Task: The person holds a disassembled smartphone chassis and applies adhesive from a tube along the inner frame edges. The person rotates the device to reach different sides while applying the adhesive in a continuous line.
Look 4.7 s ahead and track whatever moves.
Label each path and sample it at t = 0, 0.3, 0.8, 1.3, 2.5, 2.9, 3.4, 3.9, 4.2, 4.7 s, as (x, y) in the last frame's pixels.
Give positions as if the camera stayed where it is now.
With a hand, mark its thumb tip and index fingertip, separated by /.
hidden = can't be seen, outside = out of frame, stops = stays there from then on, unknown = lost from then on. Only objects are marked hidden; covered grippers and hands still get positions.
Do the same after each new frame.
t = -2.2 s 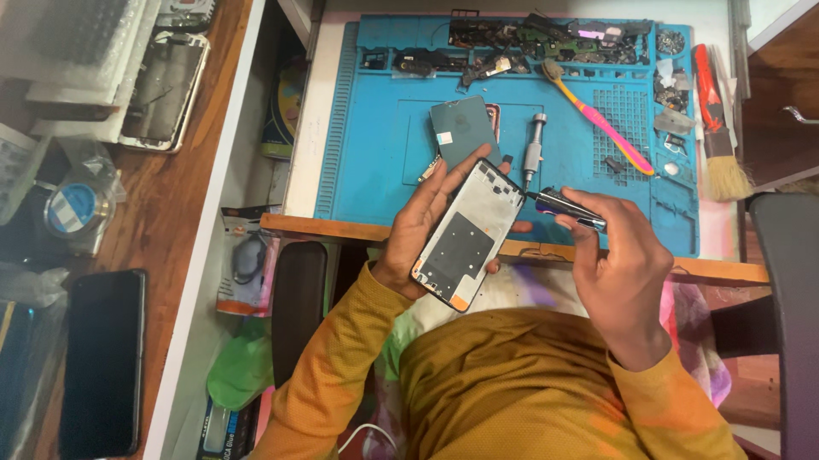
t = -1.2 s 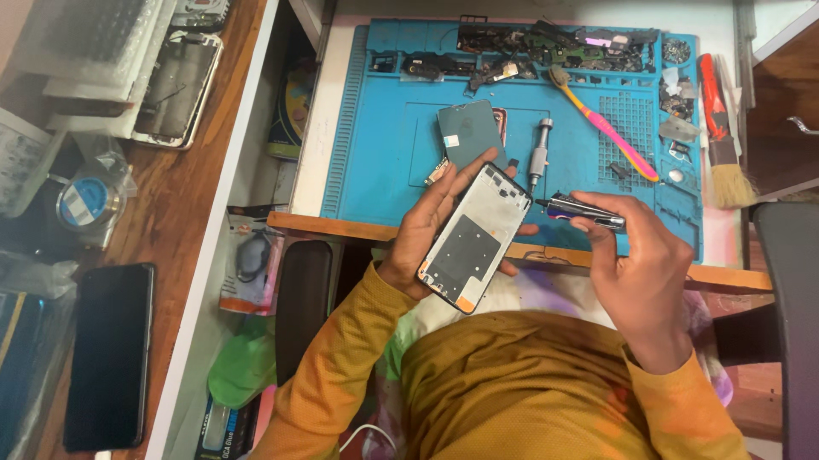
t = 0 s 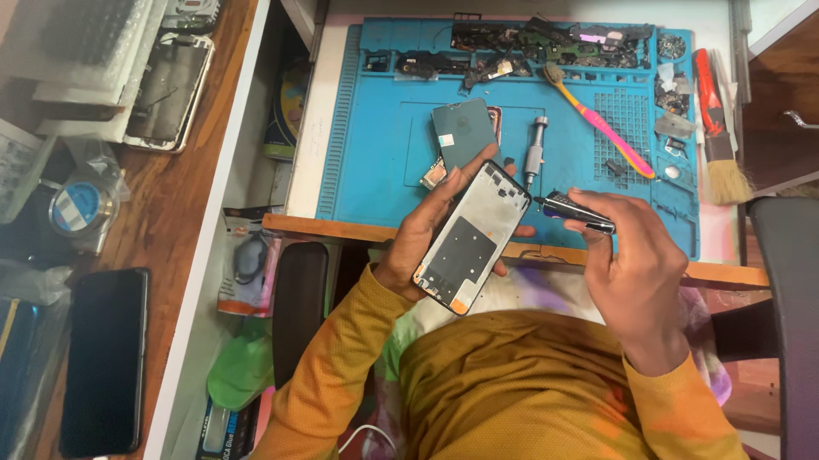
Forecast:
smartphone chassis: (472, 238) (473, 239) (460, 215) (433, 203) (502, 218) stops
adhesive tube: (575, 213) (593, 214) (581, 214) (488, 273) (615, 191) (589, 168) (505, 195) stops
left hand: (450, 171)/(496, 146) (449, 172)/(499, 146) (429, 180)/(462, 123) (370, 192)/(405, 109) (503, 275)/(484, 170) (511, 276)/(489, 176) (510, 263)/(488, 174) (504, 259)/(484, 176) (505, 260)/(485, 176) (510, 263)/(487, 178)
right hand: (597, 222)/(584, 192) (601, 221)/(598, 194) (619, 212)/(597, 216) (514, 260)/(488, 257) (669, 175)/(618, 166) (603, 170)/(587, 151) (495, 201)/(503, 169) (486, 202)/(497, 169) (486, 201)/(500, 168) (496, 201)/(505, 167)

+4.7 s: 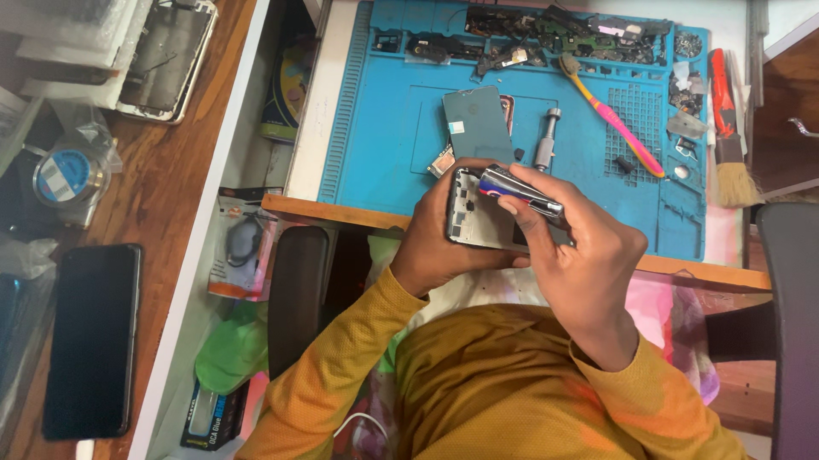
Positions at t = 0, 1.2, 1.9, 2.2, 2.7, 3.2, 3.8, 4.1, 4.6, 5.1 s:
adhesive tube: (520, 193) (518, 195) (530, 198) (524, 196) (530, 196) (538, 197) (534, 197) (544, 198) stops
right hand: (512, 198)/(524, 163) (508, 202)/(522, 168) (520, 203)/(534, 171) (516, 199)/(530, 169) (522, 200)/(536, 168) (528, 202)/(541, 170) (523, 201)/(538, 170) (533, 201)/(549, 172) stops

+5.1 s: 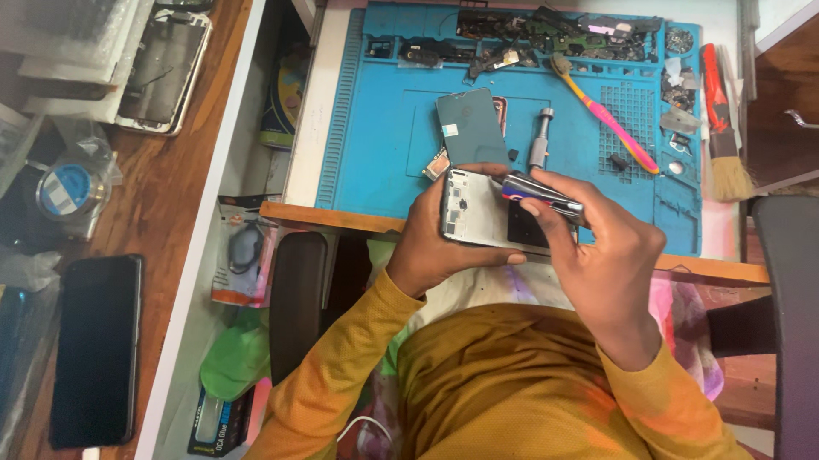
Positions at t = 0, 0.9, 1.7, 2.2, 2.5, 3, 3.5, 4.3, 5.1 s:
adhesive tube: (540, 197) (547, 198) (543, 198) (556, 200) (552, 201) (558, 201) stops
right hand: (527, 199)/(545, 169) (532, 198)/(549, 170) (533, 200)/(549, 174) (543, 201)/(560, 176) (540, 200)/(556, 172) (545, 200)/(564, 175) stops

